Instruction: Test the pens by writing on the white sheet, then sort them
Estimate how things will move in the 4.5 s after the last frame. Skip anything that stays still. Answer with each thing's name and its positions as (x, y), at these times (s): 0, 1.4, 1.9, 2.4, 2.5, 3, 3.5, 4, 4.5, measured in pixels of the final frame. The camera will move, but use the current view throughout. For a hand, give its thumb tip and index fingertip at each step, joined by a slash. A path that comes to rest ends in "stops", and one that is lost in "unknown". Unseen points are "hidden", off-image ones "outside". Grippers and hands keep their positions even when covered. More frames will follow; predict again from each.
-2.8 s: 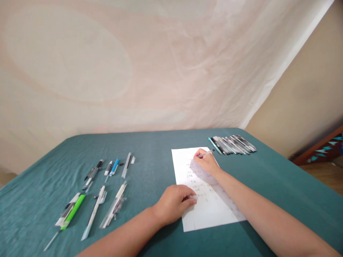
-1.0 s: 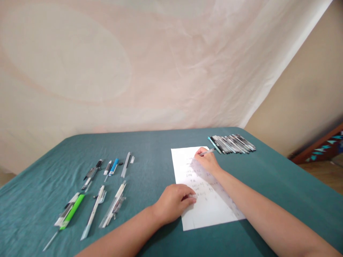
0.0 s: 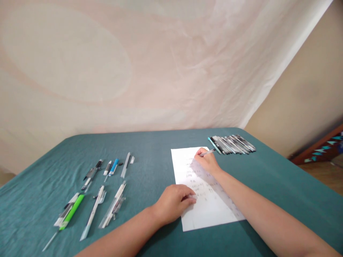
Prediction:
clear pen with black end: (207, 153) (220, 144) (215, 163) (211, 169) (211, 165) (214, 150) (210, 154) (208, 159) (207, 160)
clear pen cap: hidden hidden (176, 174) (178, 171) (179, 173) (184, 179) (184, 180) (181, 175) (177, 169)
left hand: (195, 201)/(196, 200) (185, 179)/(188, 176) (182, 174)/(182, 172) (182, 173)/(180, 172) (184, 174)/(182, 174) (187, 184)/(189, 182) (187, 183)/(192, 180) (185, 178)/(186, 179) (182, 170)/(178, 168)
right hand: (197, 157)/(197, 158) (207, 143)/(207, 145) (206, 164)/(202, 163) (203, 171)/(201, 169) (205, 167)/(203, 165) (203, 153)/(204, 153) (201, 155)/(201, 157) (200, 163)/(199, 164) (199, 165)/(197, 164)

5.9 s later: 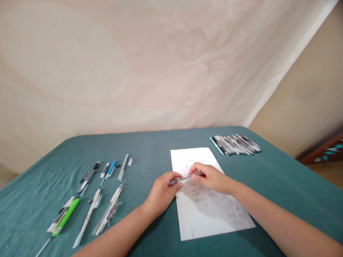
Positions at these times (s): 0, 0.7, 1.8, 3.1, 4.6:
clear pen with black end: (185, 178) (184, 179) (209, 140) (214, 146) (214, 146)
white sheet of paper: (205, 190) (205, 190) (205, 190) (206, 190) (187, 201)
clear pen cap: (173, 183) (172, 183) (200, 133) hidden hidden
left hand: (180, 184)/(183, 180) (180, 182)/(180, 181) (171, 172)/(173, 172) (193, 211)/(193, 182) (134, 161)/(128, 161)
right hand: (193, 179)/(191, 178) (191, 179)/(192, 179) (218, 148)/(219, 151) (200, 167)/(199, 152) (201, 164)/(197, 157)

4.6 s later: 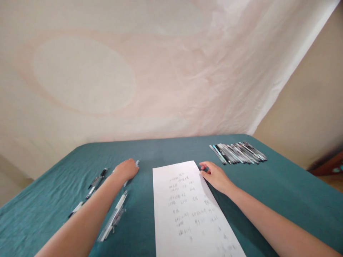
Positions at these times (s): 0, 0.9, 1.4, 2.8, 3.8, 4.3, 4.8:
translucent pen barrel: (132, 171) (174, 170) (159, 166) (176, 175) (182, 175) (183, 167) (179, 178)
left hand: (139, 169)/(134, 169) (177, 169)/(177, 170) (158, 161)/(160, 159) (177, 171)/(180, 169) (126, 173)/(123, 174) (178, 176)/(174, 182) (181, 174)/(184, 179)
right hand: (204, 172)/(200, 165) (187, 192)/(186, 202) (189, 188)/(193, 199) (190, 187)/(194, 196) (195, 179)/(194, 182) (199, 173)/(194, 171) (191, 188)/(184, 178)

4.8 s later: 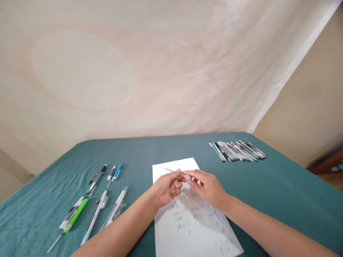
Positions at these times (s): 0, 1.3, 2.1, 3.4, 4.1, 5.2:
translucent pen barrel: (178, 173) (185, 186) (183, 184) (172, 171) (175, 172) (175, 171)
left hand: (181, 170)/(184, 175) (189, 182)/(189, 187) (186, 179)/(188, 184) (178, 170)/(177, 171) (179, 171)/(182, 170) (181, 171)/(182, 170)
right hand: (190, 183)/(183, 173) (193, 190)/(189, 188) (192, 186)/(189, 188) (190, 181)/(191, 180) (192, 177)/(193, 176) (194, 177)/(193, 180)

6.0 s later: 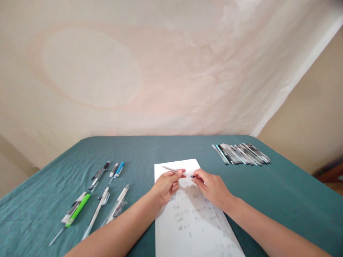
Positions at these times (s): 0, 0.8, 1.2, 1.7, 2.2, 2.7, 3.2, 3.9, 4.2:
translucent pen barrel: (177, 172) (178, 172) (178, 172) (178, 172) (179, 171) (193, 182) (204, 165) (209, 161) (208, 163)
left hand: (184, 172)/(185, 171) (183, 171)/(185, 172) (184, 172)/(186, 172) (183, 171)/(186, 172) (180, 167)/(185, 171) (192, 177)/(196, 187) (150, 179)/(158, 163) (157, 176)/(165, 165) (160, 179)/(167, 167)
right hand: (195, 180)/(195, 180) (196, 180)/(195, 180) (195, 178)/(197, 187) (197, 180)/(195, 180) (197, 180)/(199, 186) (194, 189)/(186, 174) (202, 171)/(197, 160) (204, 169)/(203, 157) (208, 173)/(202, 162)

